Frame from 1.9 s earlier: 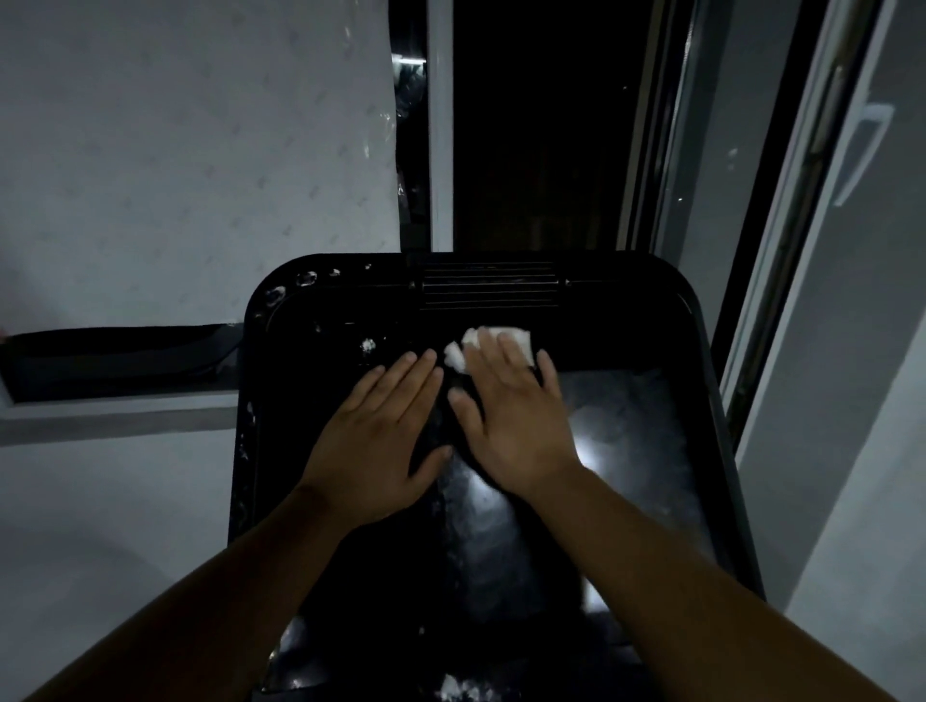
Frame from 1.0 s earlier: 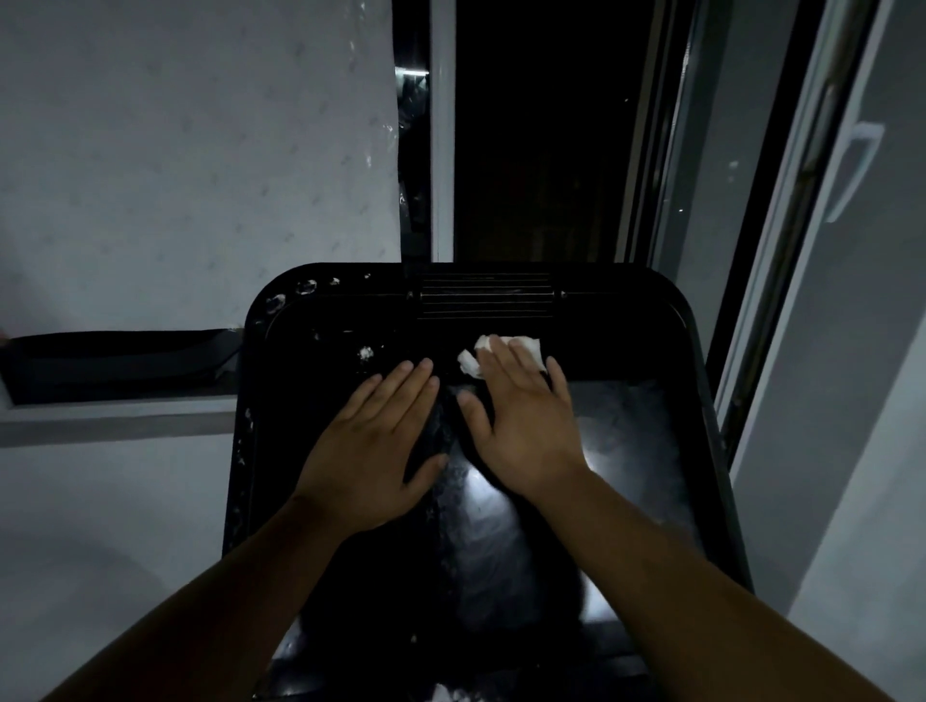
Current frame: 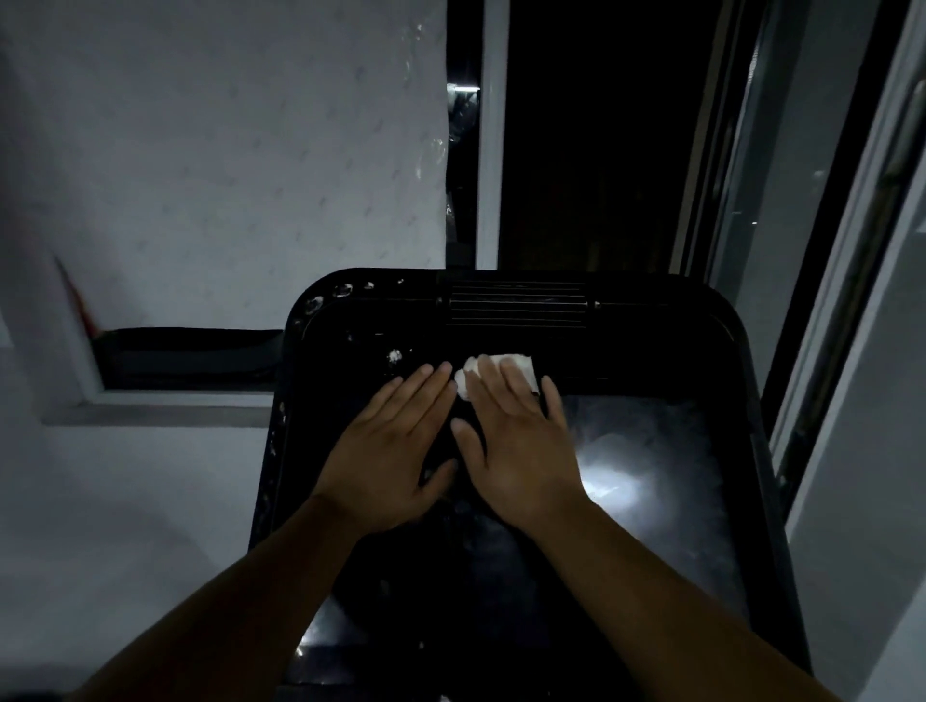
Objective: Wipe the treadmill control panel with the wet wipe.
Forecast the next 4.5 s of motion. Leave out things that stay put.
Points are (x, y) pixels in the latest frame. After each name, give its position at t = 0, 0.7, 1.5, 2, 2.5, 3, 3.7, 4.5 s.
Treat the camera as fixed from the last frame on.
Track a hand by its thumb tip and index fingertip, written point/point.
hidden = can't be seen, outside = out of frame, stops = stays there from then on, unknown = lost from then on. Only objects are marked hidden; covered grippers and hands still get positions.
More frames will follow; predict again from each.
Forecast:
white wet wipe: (496, 375) (427, 364) (386, 354) (355, 367) (351, 351) (384, 371) (376, 281) (380, 276)
left hand: (454, 453)/(445, 379) (368, 436)/(369, 372) (314, 445)/(320, 370) (313, 458)/(301, 367) (314, 468)/(301, 362) (314, 481)/(303, 362) (329, 416)/(309, 315) (328, 422)/(304, 313)
right hand: (458, 421)/(471, 374) (387, 403)/(415, 372) (355, 406)/(377, 350) (340, 430)/(340, 373) (320, 408)/(334, 351) (364, 430)/(366, 374) (334, 324)/(373, 275) (344, 306)/(364, 265)

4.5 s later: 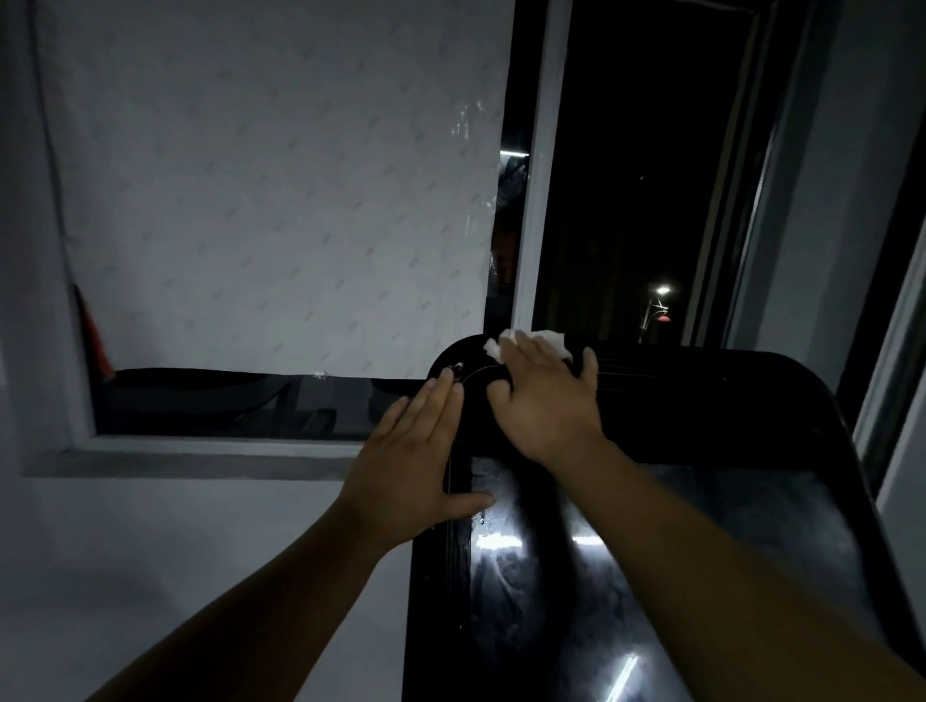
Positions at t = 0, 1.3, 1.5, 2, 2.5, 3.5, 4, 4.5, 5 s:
white wet wipe: (528, 346) (500, 350) (490, 363) (470, 366) (436, 440) (436, 511) (450, 507) (446, 478) (443, 559)
left hand: (494, 495)/(456, 380) (519, 439)/(490, 346) (504, 456)/(467, 354) (511, 451)/(453, 356) (495, 542)/(432, 439) (470, 597)/(434, 506) (481, 598)/(444, 507) (484, 564)/(442, 467) (475, 654)/(441, 550)
right hand: (499, 375)/(501, 333) (516, 411)/(511, 337) (526, 421)/(531, 344) (510, 426)/(512, 352) (499, 497)/(491, 436) (481, 531)/(494, 463) (486, 538)/(492, 461) (488, 546)/(489, 464) (484, 592)/(481, 515)

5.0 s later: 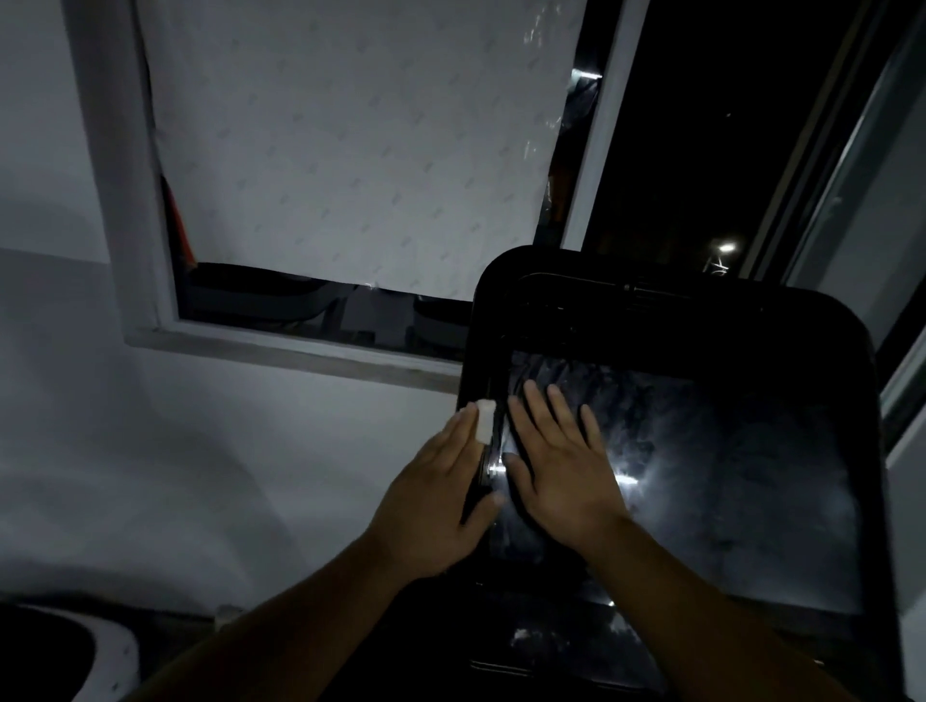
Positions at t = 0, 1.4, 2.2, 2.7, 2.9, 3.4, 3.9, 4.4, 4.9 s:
white wet wipe: (482, 421) (479, 449) (478, 498) (481, 464) (474, 504) (475, 494) (468, 462) (466, 542) (474, 472)
left hand: (501, 490)/(480, 416) (519, 514)/(486, 448) (490, 564)/(470, 493) (485, 519)/(469, 452) (478, 558)/(464, 488) (484, 556)/(466, 482) (492, 520)/(460, 450) (486, 614)/(461, 531) (502, 533)/(460, 462)
right hand: (512, 452)/(516, 398) (515, 476)/(519, 418) (513, 477)/(519, 419) (510, 527)/(509, 465) (509, 539)/(511, 475) stops

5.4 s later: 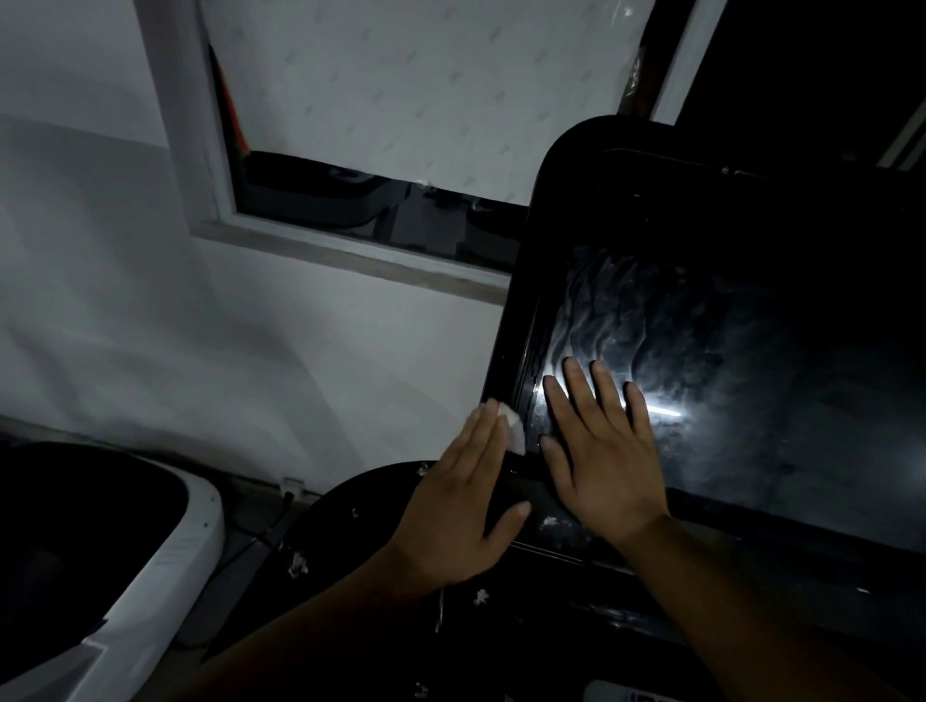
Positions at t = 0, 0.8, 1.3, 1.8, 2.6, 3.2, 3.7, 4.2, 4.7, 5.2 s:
white wet wipe: (506, 428) (517, 363) (489, 481) (489, 473) (487, 513) (495, 484) (542, 507) (537, 523) (550, 527) (566, 520)
left hand: (529, 498)/(502, 416) (551, 432)/(511, 346) (516, 557)/(486, 465) (517, 552)/(480, 463) (503, 583)/(490, 503) (488, 560)/(498, 484) (475, 573)/(516, 501) (432, 579)/(485, 513) (451, 583)/(497, 505) (476, 579)/(509, 493)
right hand: (552, 434)/(558, 376) (555, 435)/(558, 377) (539, 483)/(538, 423) (520, 523)/(522, 461) (521, 535)/(526, 471) (507, 574)/(517, 505) (526, 580)/(517, 508) (507, 586)/(526, 527) (512, 576)/(546, 516) (514, 564)/(548, 507)

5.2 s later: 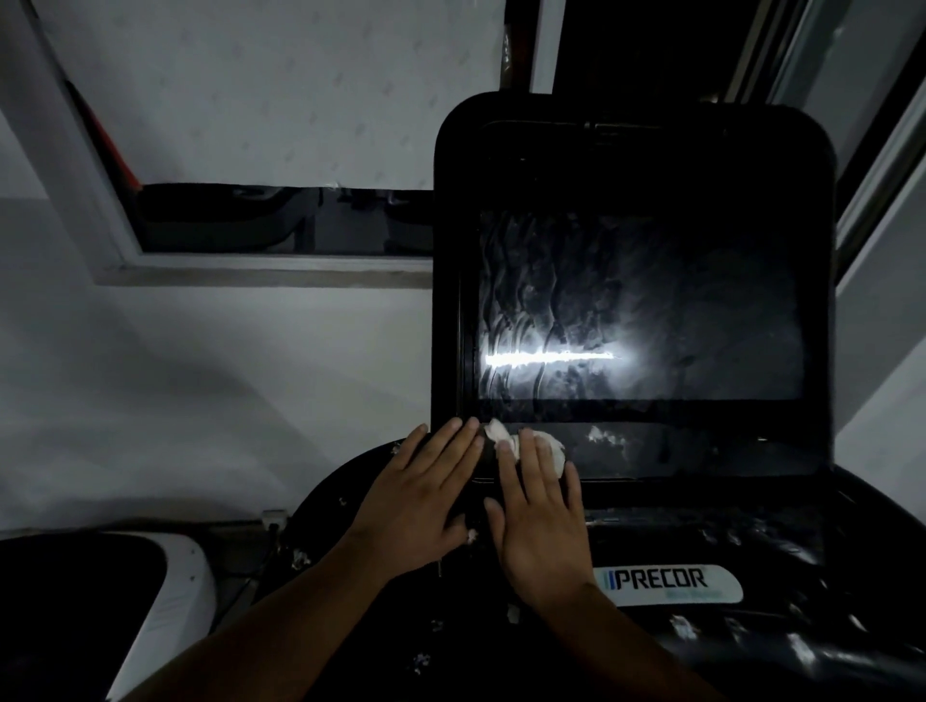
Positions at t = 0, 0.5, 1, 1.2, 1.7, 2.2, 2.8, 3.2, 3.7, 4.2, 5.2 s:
white wet wipe: (527, 447) (519, 457) (549, 439) (543, 468) (554, 442) (588, 456) (600, 453) (604, 445) (598, 468) (599, 455) (605, 472)
left hand: (463, 518)/(474, 438) (468, 528)/(477, 446) (482, 529)/(491, 447) (479, 528)/(490, 447) (505, 528)/(499, 449) (534, 527)/(532, 441) (557, 522)/(551, 439) (557, 522)/(551, 438) (557, 521)/(551, 439) (565, 517)/(559, 437) (560, 517)/(564, 436)
right hand: (492, 495)/(510, 441) (491, 525)/(494, 470) (530, 491)/(543, 432) (534, 532)/(533, 474) (526, 501)/(535, 442) (584, 500)/(584, 444) (597, 492)/(604, 439) (590, 490)/(605, 434) (603, 517)/(597, 459) (594, 507)/(593, 446) (611, 526)/(603, 464)

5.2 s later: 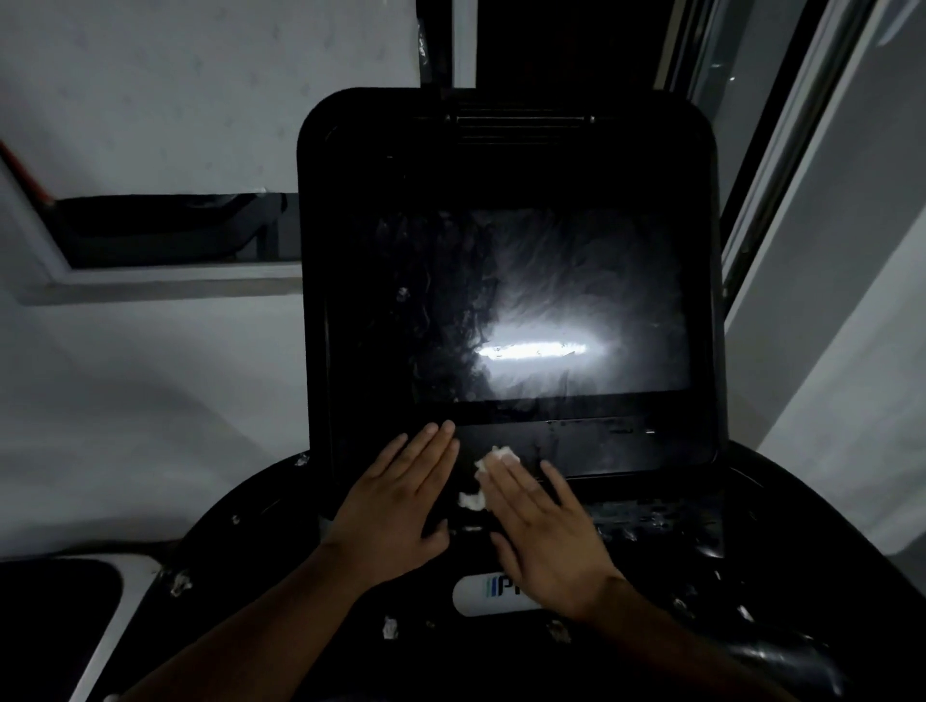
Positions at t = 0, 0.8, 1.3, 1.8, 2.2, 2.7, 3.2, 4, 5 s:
white wet wipe: (489, 476) (468, 423) (473, 437) (503, 476) (557, 469) (567, 477) (591, 456) (532, 439) (481, 348)
left hand: (441, 525)/(447, 441) (433, 507)/(437, 433) (423, 514)/(422, 433) (465, 533)/(476, 449) (489, 532)/(497, 453) (526, 540)/(533, 458) (545, 541)/(547, 464) (489, 495)/(474, 423) (425, 382)/(430, 323)
right hand: (494, 531)/(486, 468) (446, 479)/(455, 419) (479, 478)/(470, 420) (513, 529)/(498, 465) (563, 515)/(552, 455) (568, 534)/(564, 471) (584, 507)/(586, 447) (526, 486)/(528, 427) (491, 393)/(477, 338)

